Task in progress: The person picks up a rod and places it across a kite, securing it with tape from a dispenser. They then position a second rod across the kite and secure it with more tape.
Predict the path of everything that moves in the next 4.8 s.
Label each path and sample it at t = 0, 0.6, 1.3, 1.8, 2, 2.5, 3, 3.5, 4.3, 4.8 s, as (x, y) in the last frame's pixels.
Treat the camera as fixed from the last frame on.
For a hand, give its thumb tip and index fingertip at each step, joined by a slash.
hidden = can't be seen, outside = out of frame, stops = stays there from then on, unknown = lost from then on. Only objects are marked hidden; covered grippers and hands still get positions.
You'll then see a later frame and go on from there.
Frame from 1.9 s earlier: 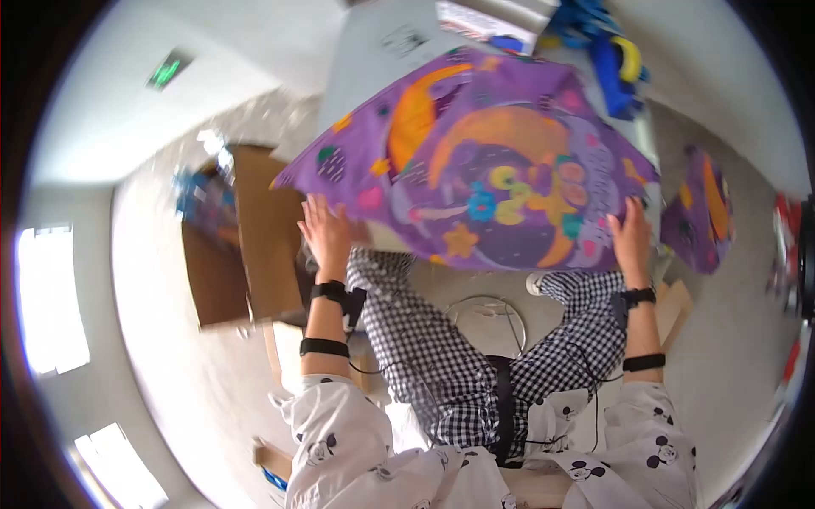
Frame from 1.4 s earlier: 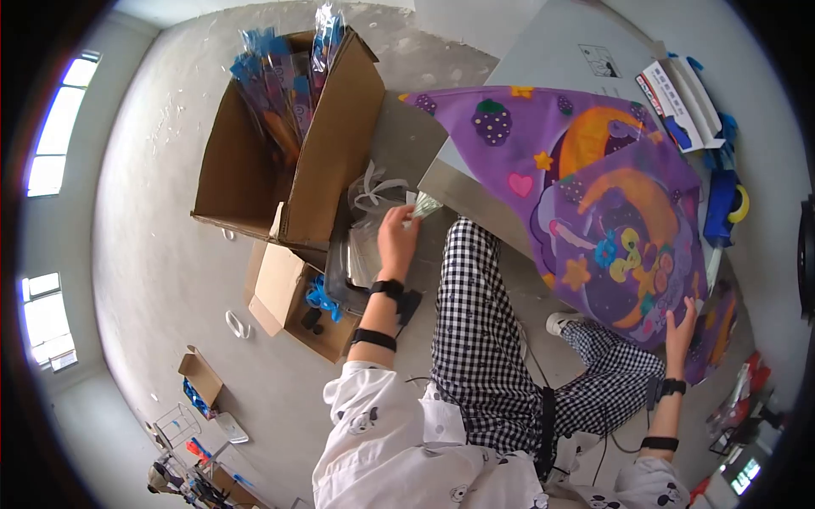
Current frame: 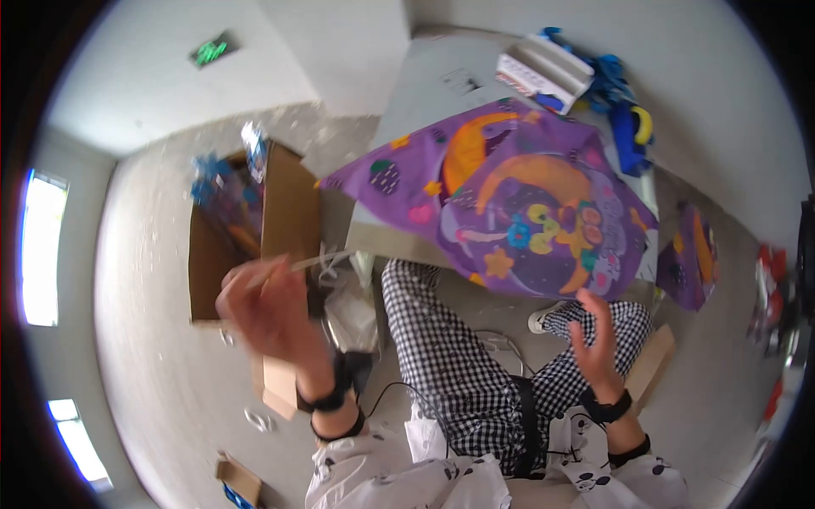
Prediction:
thin white rod: (306, 263) (637, 273) (625, 229) (631, 252) (632, 248) (633, 251) (666, 285) (746, 271) (576, 399) (586, 372)
small white cardboard box: (544, 74) (544, 74) (544, 74) (525, 75) (548, 71) (555, 76) (561, 79) (541, 79) stops
left hand: (267, 270)/(269, 267) (583, 148)/(578, 144) (533, 87)/(528, 82) (543, 94)/(539, 95) (563, 98)/(558, 99) (561, 81)/(554, 77) (561, 64)/(558, 70) (640, 172)/(639, 166) (535, 381)/(539, 364) (536, 333)/(547, 328)
right hand: (571, 325)/(584, 296) (637, 332)/(634, 322) (628, 252)/(620, 251) (634, 279)/(625, 280) (638, 275)/(629, 275) (636, 281)/(635, 275) (661, 330)/(663, 323) (727, 330)/(739, 313) (595, 412)/(600, 402) (604, 397)/(605, 382)

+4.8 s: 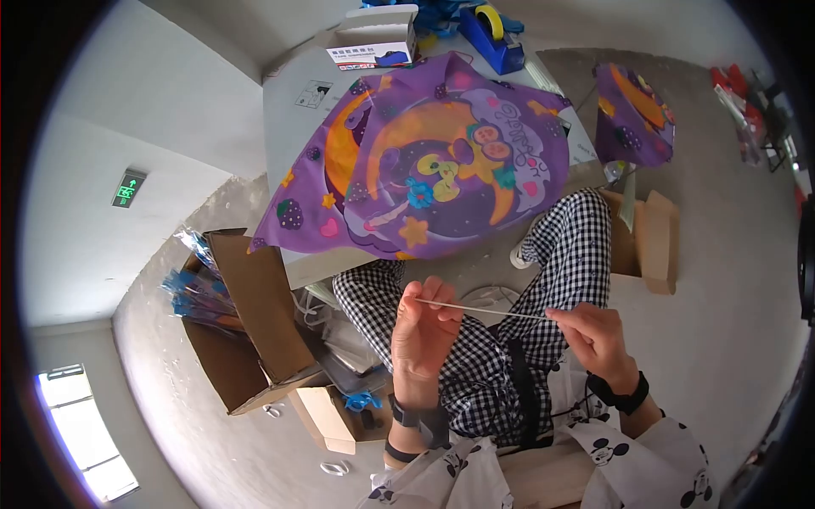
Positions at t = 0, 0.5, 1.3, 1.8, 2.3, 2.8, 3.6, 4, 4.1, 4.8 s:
thin white rod: (503, 313) (505, 296) (508, 289) (494, 278) (488, 198) (455, 162) (439, 161) (450, 160) (449, 159) (439, 164)
left hand: (399, 302)/(409, 291) (404, 288)/(413, 273) (429, 281)/(433, 274) (474, 278)/(487, 287) (375, 221)/(393, 225) (407, 208)/(406, 190) (407, 203)/(403, 182) stops
right hand: (564, 324)/(551, 309) (565, 313)/(553, 295) (562, 304)/(552, 286) (509, 293)/(509, 272) (496, 205)/(501, 197) (493, 152)/(495, 150) (470, 152)/(472, 147) (475, 156)/(476, 150) (475, 155)/(477, 150) (436, 166)/(439, 164)

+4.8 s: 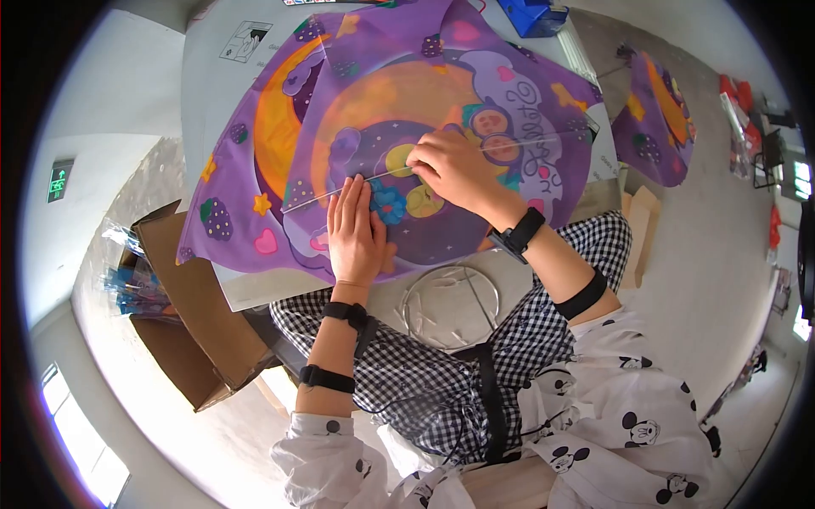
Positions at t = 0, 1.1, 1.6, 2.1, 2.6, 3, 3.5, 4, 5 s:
thin white rod: (420, 164) (450, 156) (422, 163) (417, 165) (442, 159) (443, 159) (417, 165) stops
left hand: (370, 214)/(366, 184) (371, 215)/(368, 182) (371, 215)/(365, 183) (372, 215)/(367, 182) (371, 214)/(369, 182) (371, 214)/(369, 182) (363, 221)/(360, 182) (487, 242)/(485, 204) (523, 303)/(521, 275)
right hand: (415, 166)/(419, 163) (452, 163)/(447, 157) (448, 162)/(445, 157) (448, 160)/(445, 157) (451, 161)/(447, 156) (450, 159)/(445, 153) (610, 99)/(613, 80) outside/(557, 5) outside

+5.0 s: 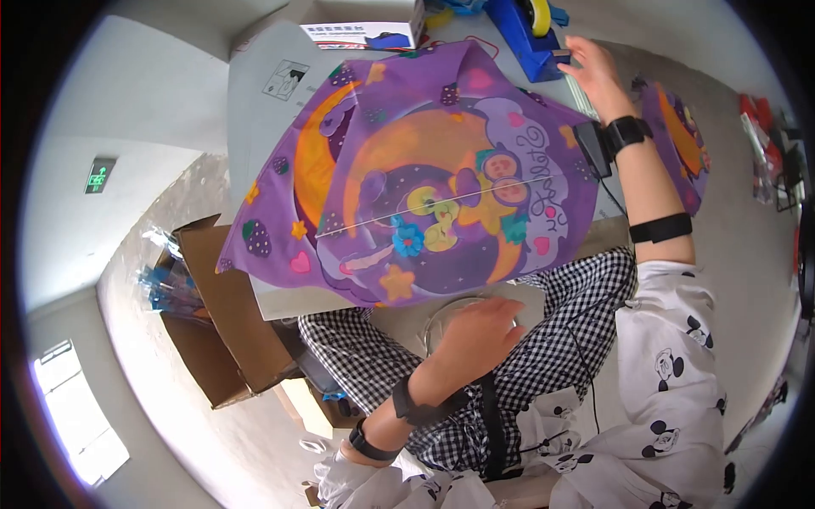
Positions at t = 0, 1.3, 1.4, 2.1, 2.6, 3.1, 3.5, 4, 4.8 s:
long strip of clear tape: hidden (610, 128) (607, 148) (614, 189) (613, 193) (612, 204) (571, 241) (426, 258) (419, 227)
left hand: (518, 330)/(519, 306) (528, 37)/(554, 65) (530, 36)/(554, 64) (551, 44)/(556, 62) (562, 53)/(558, 61) (558, 70)/(550, 70) (282, 130)/(275, 112) (232, 329)/(225, 313) (260, 269)/(261, 268)
right hand: (567, 35)/(565, 36) (636, 193)/(629, 199) (640, 230)/(635, 236) (625, 342)/(623, 347) (625, 351)/(624, 357) (630, 355)/(631, 356) (663, 316)/(666, 314) (600, 242)/(589, 199) (576, 188)/(579, 189)

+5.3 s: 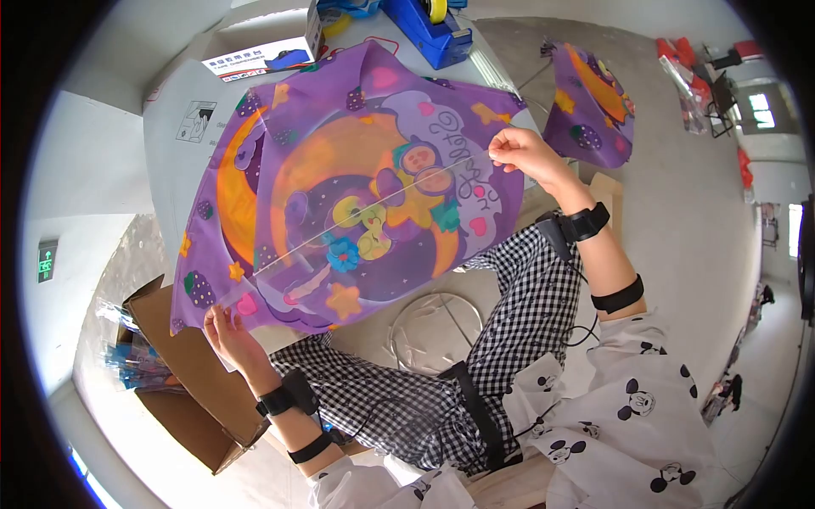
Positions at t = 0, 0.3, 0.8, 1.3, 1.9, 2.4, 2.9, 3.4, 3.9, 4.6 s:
left hand: (214, 309)/(215, 311) (216, 307)/(218, 308) (221, 298)/(225, 302) (227, 294)/(230, 298) (233, 288)/(235, 294) stops
right hand: (491, 152)/(492, 154) (488, 144)/(491, 139) (481, 149)/(491, 136) (480, 150)/(488, 137) (484, 147)/(490, 135) (484, 147)/(491, 135) (483, 147)/(492, 136) (482, 146)/(490, 135) (486, 145)/(489, 113) (483, 149)/(495, 143)

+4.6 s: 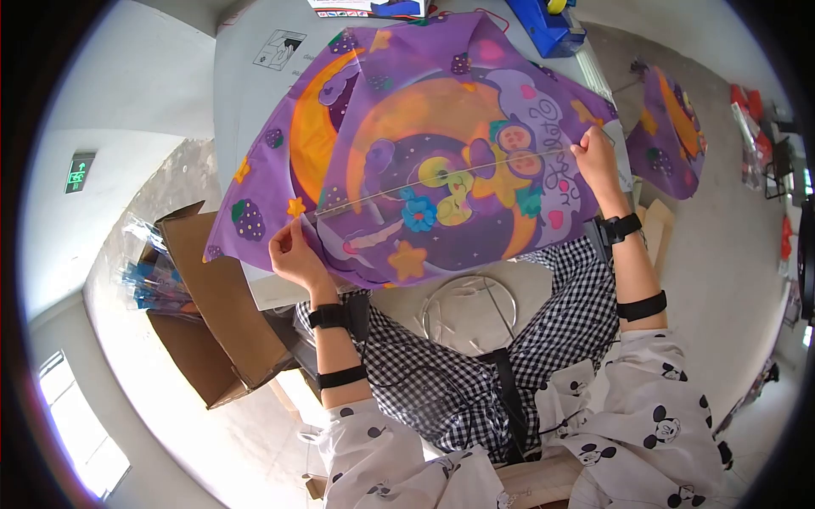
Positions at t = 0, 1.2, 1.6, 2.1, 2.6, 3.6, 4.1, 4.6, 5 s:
purple cartoon-print kite sail: (448, 155) (448, 155) (448, 155) (448, 155) (448, 155) (443, 162) (443, 170) (440, 177) (438, 205)
thin white rod: (448, 174) (448, 174) (448, 174) (448, 174) (448, 174) (443, 199) (440, 214) hidden hidden
long strip of clear tape: (442, 176) (443, 175) (442, 178) (440, 178) (432, 181) (384, 240) (343, 293) hidden hidden
left hand: (292, 220)/(293, 228) (292, 224)/(292, 230) (292, 225)/(293, 232) (291, 225)/(292, 232) (287, 227)/(288, 234) (264, 278)/(263, 276) (266, 320)/(257, 309) (273, 368)/(266, 356) (278, 399)/(271, 396)
right hand: (573, 146)/(586, 144) (379, 250)/(381, 195) (429, 235)/(440, 178) (524, 193)/(548, 150) (323, 274)/(314, 222) (288, 257)/(258, 245) (296, 308)/(300, 293) (296, 375)/(282, 355) (303, 401)/(295, 391)

